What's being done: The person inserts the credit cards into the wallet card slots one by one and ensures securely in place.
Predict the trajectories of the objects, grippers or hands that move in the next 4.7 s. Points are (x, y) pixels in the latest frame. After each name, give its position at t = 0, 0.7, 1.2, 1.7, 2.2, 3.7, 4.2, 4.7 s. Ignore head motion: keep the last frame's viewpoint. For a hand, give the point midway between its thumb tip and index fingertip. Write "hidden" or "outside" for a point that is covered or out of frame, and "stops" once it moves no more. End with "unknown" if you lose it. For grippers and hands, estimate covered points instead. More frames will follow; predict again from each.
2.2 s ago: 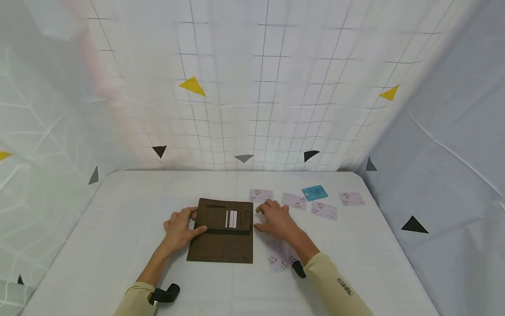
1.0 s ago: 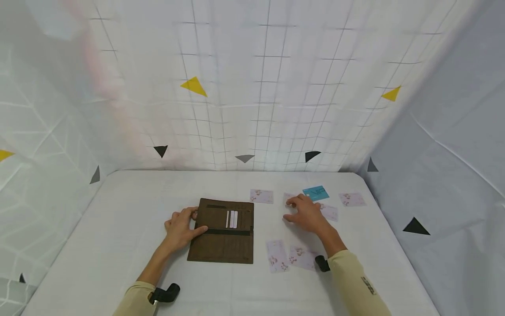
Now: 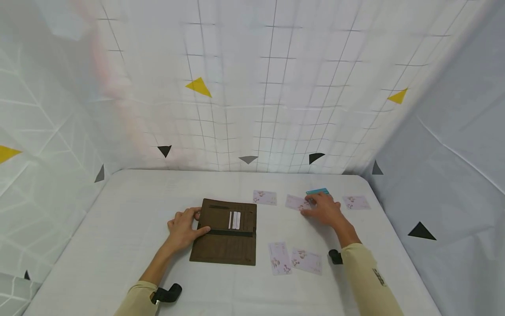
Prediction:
pale pink floral card: (298, 203) (298, 203) (299, 204) (297, 206) (297, 207) (273, 213) (261, 217) (256, 222)
right hand: (309, 205) (310, 207) (310, 208) (310, 208) (309, 210) (285, 216) (273, 220) (267, 223)

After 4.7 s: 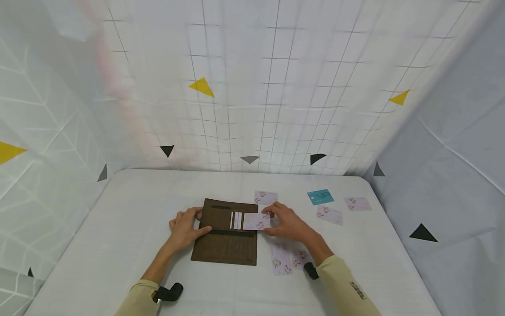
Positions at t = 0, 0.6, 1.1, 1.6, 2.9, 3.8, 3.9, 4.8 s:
pale pink floral card: (257, 221) (254, 221) (254, 222) (254, 220) (250, 222) (248, 221) stops
right hand: (268, 223) (265, 223) (265, 223) (266, 222) (261, 224) (263, 223) (261, 223) (256, 222)

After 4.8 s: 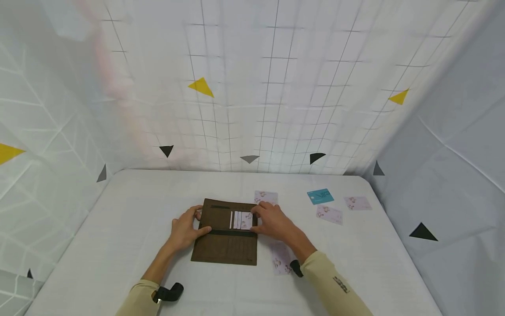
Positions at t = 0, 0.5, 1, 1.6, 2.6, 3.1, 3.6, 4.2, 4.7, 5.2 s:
right hand: (256, 222) (255, 223) (253, 222) (255, 223) (250, 221) (250, 221) (250, 221) (261, 219) (276, 219) (294, 219)

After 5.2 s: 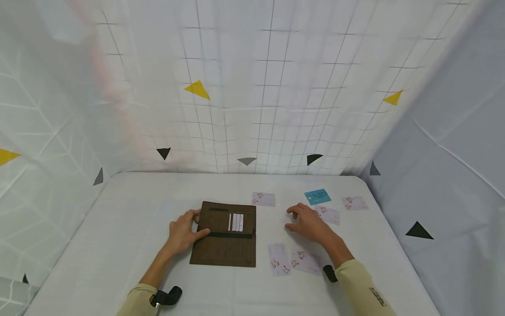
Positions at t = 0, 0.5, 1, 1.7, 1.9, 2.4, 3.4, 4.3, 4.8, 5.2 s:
pale pink floral card: (327, 214) (327, 214) (327, 214) (327, 214) (327, 214) (328, 213) (327, 214) (327, 215) (318, 213) (304, 213)
right hand: (292, 220) (307, 217) (323, 216) (337, 217) (338, 218) (339, 219) (337, 217) (336, 218) (327, 214) (314, 215)

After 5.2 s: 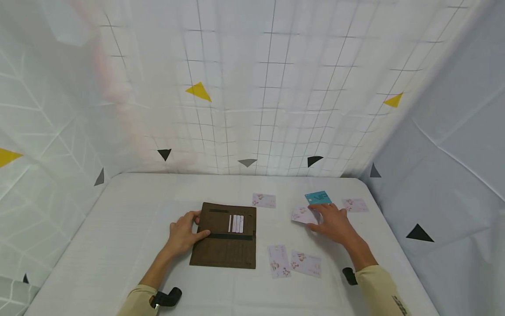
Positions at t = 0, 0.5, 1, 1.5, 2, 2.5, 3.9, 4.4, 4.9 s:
pale pink floral card: (305, 215) (289, 214) (274, 216) (261, 220) (258, 221) (257, 221) (255, 224) stops
right hand: (314, 217) (297, 216) (281, 217) (268, 222) (264, 222) (264, 223) (259, 226) (271, 227) (269, 226)

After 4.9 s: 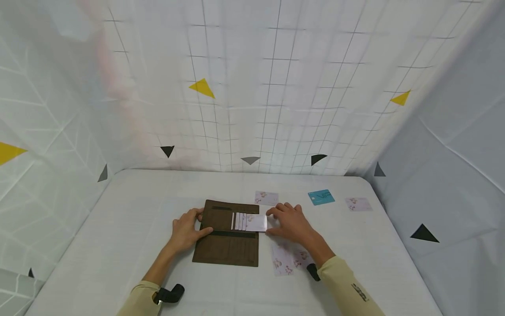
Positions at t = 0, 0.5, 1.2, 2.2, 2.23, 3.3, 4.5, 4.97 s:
right hand: (272, 224) (267, 225) (263, 223) (257, 222) (257, 223) (248, 225) (279, 221) (294, 224)

